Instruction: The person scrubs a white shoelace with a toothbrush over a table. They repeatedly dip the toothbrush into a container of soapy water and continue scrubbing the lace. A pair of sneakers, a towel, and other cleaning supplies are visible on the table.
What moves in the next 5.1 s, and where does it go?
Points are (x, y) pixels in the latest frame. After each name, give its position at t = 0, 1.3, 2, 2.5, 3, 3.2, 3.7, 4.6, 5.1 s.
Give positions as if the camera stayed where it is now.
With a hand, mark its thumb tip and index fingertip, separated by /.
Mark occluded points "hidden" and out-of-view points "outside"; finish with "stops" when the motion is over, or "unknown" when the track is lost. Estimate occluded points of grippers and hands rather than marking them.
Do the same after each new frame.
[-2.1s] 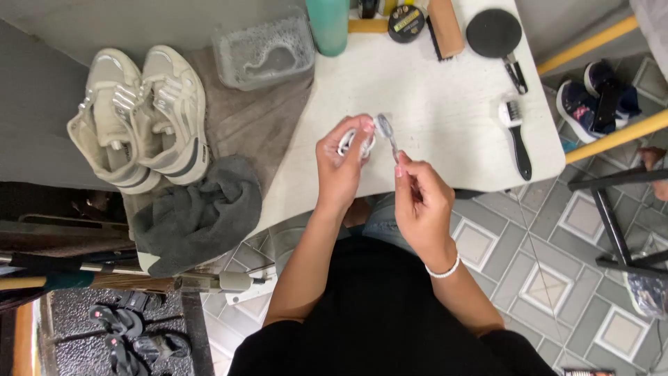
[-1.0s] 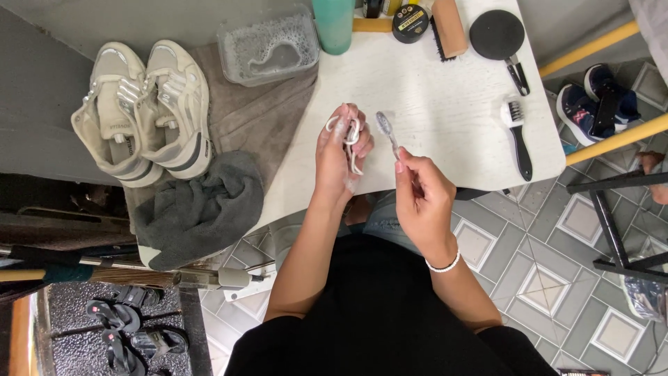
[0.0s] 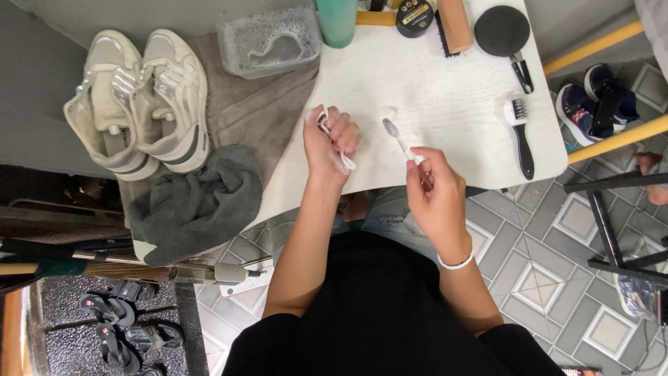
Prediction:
white shoelace: (332, 134) (343, 126) (348, 128) (355, 118) (352, 142) (351, 140) (349, 135) (356, 135) (354, 137)
white toothbrush with gray head: (407, 153) (401, 152) (387, 160) (379, 159) (376, 162) (374, 162) (375, 164) (373, 158) (372, 170)
left hand: (320, 105)/(328, 128) (348, 99)/(353, 118) (319, 95)/(354, 118) (354, 108)/(359, 96) (327, 95)/(344, 129) (340, 101)/(356, 107) (335, 100)/(352, 109) (347, 105)/(353, 124) (341, 108)/(349, 111)
right hand: (413, 164)/(410, 155) (410, 164)/(404, 154) (394, 171)/(390, 160) (384, 168)/(379, 165) (383, 167)/(381, 173) (383, 169)/(381, 178) (381, 170)/(381, 183) (377, 166)/(375, 178) (376, 179)/(377, 187)

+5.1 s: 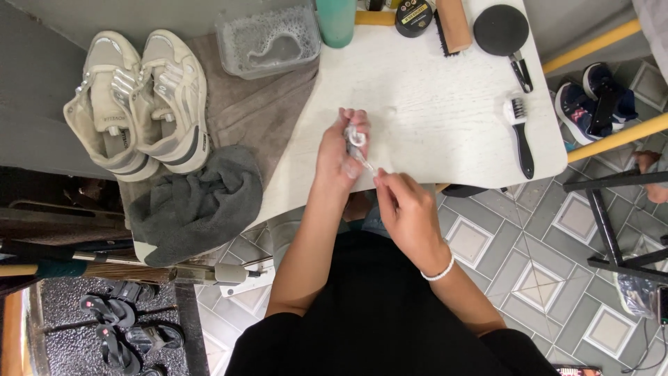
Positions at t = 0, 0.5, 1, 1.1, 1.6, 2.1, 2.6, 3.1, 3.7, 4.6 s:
white shoelace: (355, 138) (348, 134) (360, 133) (364, 133) (363, 130) (377, 131) (365, 129) (346, 132) (363, 129) (358, 130)
white toothbrush with gray head: (373, 170) (375, 170) (376, 160) (380, 155) (382, 160) (395, 149) (392, 145) (377, 155) (382, 147) (372, 164)
left hand: (341, 109)/(350, 112) (329, 105)/(345, 123) (345, 105)/(359, 120) (354, 108)/(369, 120) (349, 106)/(365, 112) (364, 103)/(390, 114) (360, 100)/(376, 106) (313, 94)/(334, 125) (354, 101)/(370, 98) (340, 97)/(366, 107)
right hand: (376, 179)/(378, 188) (378, 178)/(378, 185) (382, 165)/(378, 175) (384, 159)/(381, 166) (385, 168)/(385, 179) (396, 155)/(393, 165) (397, 152)/(393, 159) (381, 160)/(379, 163) (387, 154)/(379, 159) (381, 173)/(379, 182)

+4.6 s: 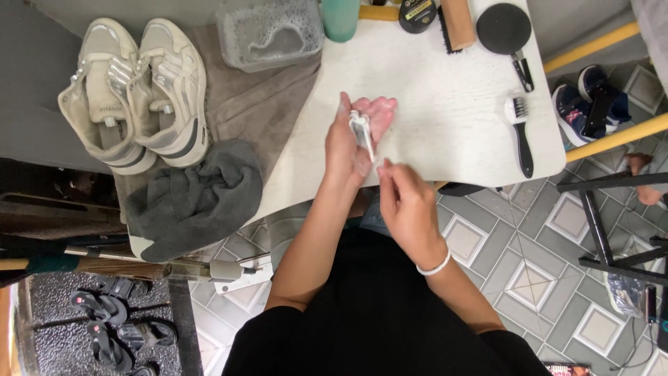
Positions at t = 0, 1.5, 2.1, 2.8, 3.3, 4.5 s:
white shoelace: (359, 127) (364, 129) (357, 123) (368, 128) (366, 128) (375, 126)
white toothbrush with gray head: (374, 161) (381, 153) (377, 158) (384, 150) (382, 155) (400, 145)
left hand: (342, 93)/(368, 104) (348, 102)/(368, 109) (342, 98)/(357, 109) (353, 105)/(371, 120) (354, 109)/(374, 112) (377, 118)/(378, 100)
right hand: (383, 171)/(381, 179) (386, 157)/(385, 168) (383, 166)/(382, 175) (388, 159)/(387, 172) (382, 163)/(384, 175) (406, 155)/(404, 161)

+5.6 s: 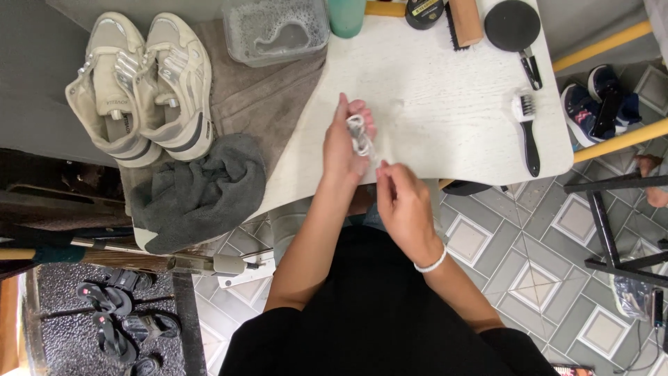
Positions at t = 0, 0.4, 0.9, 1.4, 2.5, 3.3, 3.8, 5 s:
white shoelace: (358, 135) (373, 131) (354, 129) (390, 135) (374, 115) (361, 100) (358, 102) (375, 94)
white toothbrush with gray head: (377, 161) (388, 151) (384, 157) (398, 152) (394, 144) (373, 131) (379, 128) (428, 132)
left hand: (342, 96)/(363, 105) (360, 95)/(380, 96) (317, 73)/(334, 99) (377, 101)/(396, 119) (367, 90)/(382, 88) (351, 75)/(371, 70) (350, 63)/(353, 86) (378, 56)/(375, 86)
right hand: (380, 172)/(379, 179) (393, 162)/(391, 170) (390, 172)/(389, 180) (401, 156)/(397, 166) (394, 152)/(392, 162) (379, 143)/(373, 155) (378, 138)/(376, 150) (438, 142)/(435, 149)

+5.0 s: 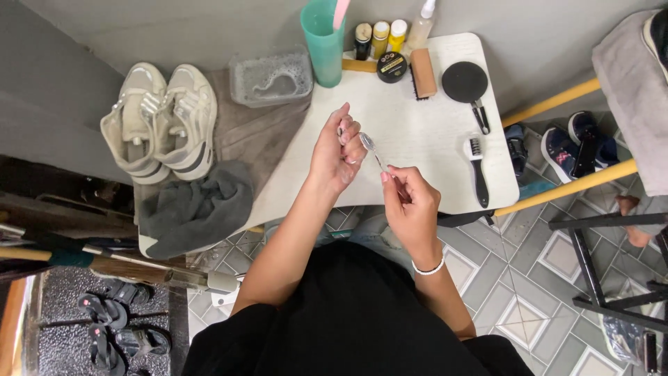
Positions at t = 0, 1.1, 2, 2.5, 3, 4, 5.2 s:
white shoelace: (342, 134) (353, 104) (344, 138) (352, 131) (350, 130) (346, 133) (353, 135)
white toothbrush with gray head: (381, 166) (395, 102) (380, 141) (359, 151) (352, 156) (354, 161) (359, 152)
left hand: (346, 105)/(342, 128) (355, 84)/(360, 84) (348, 114)/(356, 117) (342, 104)/(354, 106) (340, 107)/(352, 104) (338, 100)/(358, 102) (346, 119)/(367, 115)
right hand: (389, 175)/(387, 180) (397, 114)/(399, 110) (384, 156)/(382, 145) (362, 161)/(357, 167) (357, 169)/(352, 177) (359, 172)/(354, 181) (362, 163)/(358, 168)

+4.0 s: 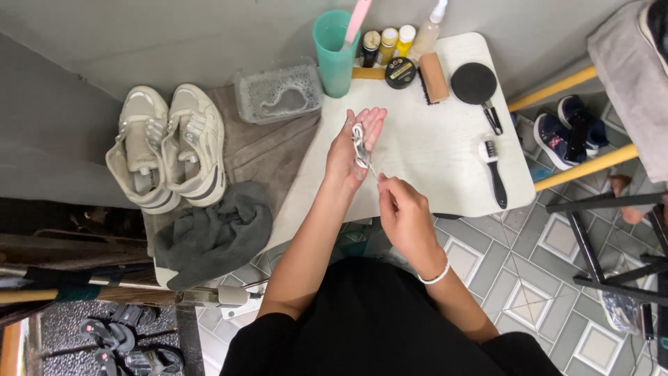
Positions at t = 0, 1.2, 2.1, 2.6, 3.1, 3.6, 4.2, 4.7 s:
white toothbrush with gray head: (376, 175) (379, 166) (379, 168) (385, 164) (381, 163) (374, 171) (379, 159) (368, 178)
left hand: (350, 111)/(369, 111) (356, 129)/(377, 123) (360, 131)/(367, 124) (366, 134)/(373, 124) (357, 126)/(369, 119) (349, 126)/(363, 121) (339, 114)/(377, 113) (330, 123)/(363, 119)
right hand: (382, 187)/(377, 196) (383, 177)/(379, 181) (381, 182)/(377, 187) (387, 172)/(382, 178) (385, 175)/(381, 182) (382, 180)/(378, 187) (383, 168)/(378, 172) (376, 190)/(370, 194)

